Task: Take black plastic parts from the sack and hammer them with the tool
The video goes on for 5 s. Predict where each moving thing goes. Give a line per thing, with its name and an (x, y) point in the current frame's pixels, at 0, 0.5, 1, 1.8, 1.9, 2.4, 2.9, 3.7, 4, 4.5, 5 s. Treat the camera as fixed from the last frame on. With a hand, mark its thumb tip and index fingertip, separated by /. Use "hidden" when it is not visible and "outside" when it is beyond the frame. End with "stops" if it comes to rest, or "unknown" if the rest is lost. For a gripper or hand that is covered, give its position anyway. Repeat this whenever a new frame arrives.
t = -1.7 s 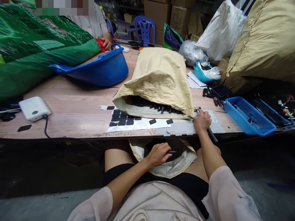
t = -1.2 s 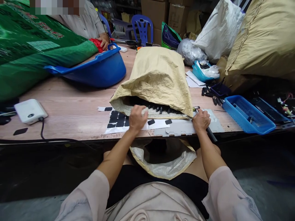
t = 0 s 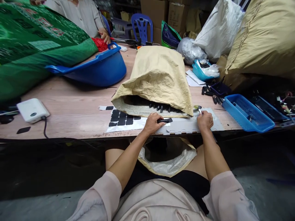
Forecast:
small hammer with yellow-green face: (204, 120) (176, 127) (176, 125) (204, 119) (204, 120) (204, 122) (204, 121) (203, 121) (203, 121) (206, 114) (175, 127)
slim black plastic part: (163, 120) (163, 120) (163, 120) (164, 121) (163, 121) (168, 131) hidden hidden hidden hidden hidden
slim black plastic part: hidden hidden hidden hidden hidden hidden hidden (159, 111) (161, 121) stops
left hand: (164, 123)/(163, 121) (164, 122)/(164, 121) (164, 122)/(164, 121) (165, 123)/(164, 121) (165, 123)/(164, 121) (170, 134)/(169, 131) (174, 155)/(173, 152) (160, 114)/(158, 114) (161, 124)/(161, 122) (163, 124)/(164, 121) (164, 123)/(163, 121)
right hand: (201, 114)/(200, 112) (174, 124)/(170, 120) (174, 124)/(170, 119) (200, 113)/(199, 109) (199, 113)/(198, 110) (198, 113)/(198, 110) (198, 113)/(198, 110) (197, 113)/(197, 111) (197, 113)/(198, 110) (204, 112)/(203, 109) (171, 125)/(168, 121)

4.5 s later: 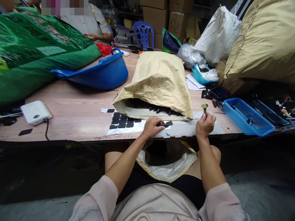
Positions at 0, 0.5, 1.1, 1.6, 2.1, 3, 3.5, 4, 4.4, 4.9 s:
small hammer with yellow-green face: (206, 117) (174, 130) (177, 130) (205, 123) (203, 123) (203, 123) (202, 123) (202, 124) (203, 124) (196, 119)
slim black plastic part: (162, 125) (162, 124) (162, 125) (163, 125) (169, 142) hidden hidden hidden hidden hidden
slim black plastic part: hidden hidden hidden hidden hidden (157, 111) (160, 119) (162, 122) stops
left hand: (163, 127)/(163, 124) (164, 126)/(163, 124) (164, 126)/(163, 124) (165, 127)/(162, 125) (172, 144)/(171, 140) (160, 111)/(158, 111) (160, 122)/(158, 123) (157, 123)/(165, 122) (164, 126)/(163, 123) (164, 126)/(164, 123)
right hand: (203, 115)/(202, 112) (171, 128)/(167, 123) (175, 127)/(171, 123) (199, 115)/(198, 112) (196, 114)/(196, 112) (196, 115)/(195, 112) (196, 115)/(195, 112) (196, 114)/(195, 112) (196, 115)/(196, 113) (193, 117)/(191, 114)

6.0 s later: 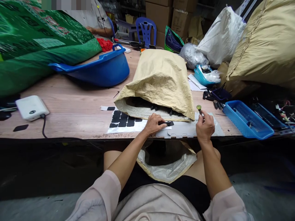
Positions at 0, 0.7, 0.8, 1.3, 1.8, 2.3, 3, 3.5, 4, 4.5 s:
small hammer with yellow-green face: (203, 118) (204, 120) (205, 122) (205, 122) (204, 122) (204, 123) (204, 122) (203, 123) (200, 116) (174, 129)
slim black plastic part: hidden hidden hidden hidden hidden (149, 111) (162, 123) stops
left hand: (165, 125)/(165, 124) (165, 121)/(164, 124) (167, 125)/(166, 127) (163, 150)/(163, 149) (158, 114)/(158, 114) (150, 114)/(149, 113) (159, 124)/(166, 118) (163, 125)/(163, 122) stops
right hand: (200, 116)/(199, 111) (199, 114)/(198, 111) (198, 114)/(198, 111) (198, 115)/(198, 111) (198, 114)/(198, 111) (198, 114)/(198, 112) (198, 115)/(198, 112) (198, 115)/(198, 112) (198, 115)/(196, 111) (172, 126)/(168, 123)

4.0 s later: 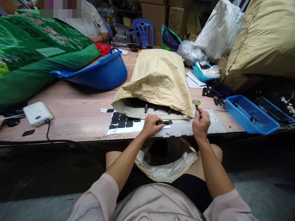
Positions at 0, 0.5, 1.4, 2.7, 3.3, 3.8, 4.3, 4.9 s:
small hammer with yellow-green face: (199, 114) (172, 128) (208, 120) (206, 122) (206, 122) (208, 122) (177, 127) (176, 127)
slim black plastic part: (146, 108) (146, 108) (146, 108) (146, 108) (155, 118) (165, 121) stops
left hand: (164, 125)/(163, 122) (164, 125)/(163, 122) (165, 126)/(164, 121) (160, 126)/(160, 124) (155, 120)/(153, 120) (165, 125)/(164, 122) stops
right hand: (197, 112)/(194, 109) (171, 125)/(166, 122) (204, 113)/(203, 110) (201, 114)/(201, 111) (201, 113)/(201, 112) (202, 113)/(202, 110) (175, 125)/(171, 120) (174, 126)/(169, 120)

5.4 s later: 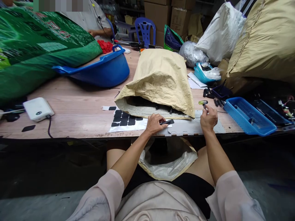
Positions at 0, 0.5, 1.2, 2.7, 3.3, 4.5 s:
small hammer with yellow-green face: (206, 113) (205, 120) (205, 120) (177, 127) (180, 122) (185, 124)
right hand: (204, 111)/(204, 106) (198, 112)/(197, 109) (197, 112)/(196, 109) (175, 125)/(170, 120) (177, 121)/(171, 114) (181, 120)/(177, 116)

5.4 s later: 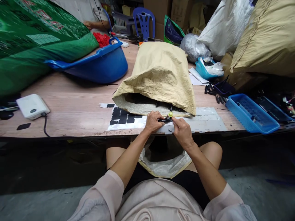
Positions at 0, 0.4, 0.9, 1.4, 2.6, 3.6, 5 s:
small hammer with yellow-green face: (177, 124) (206, 109) (204, 115) (204, 115) (203, 116) stops
slim black plastic part: (164, 120) (164, 120) (164, 119) (170, 152) hidden hidden hidden
left hand: (163, 123)/(165, 120) (164, 123)/(166, 120) (165, 119)/(166, 119) (169, 152)/(169, 152) unknown
right hand: (176, 120)/(171, 116) (204, 107)/(203, 101) (197, 106)/(197, 104) (198, 106)/(197, 105) (197, 107)/(196, 105) (196, 107)/(196, 106) (195, 106)/(194, 105)

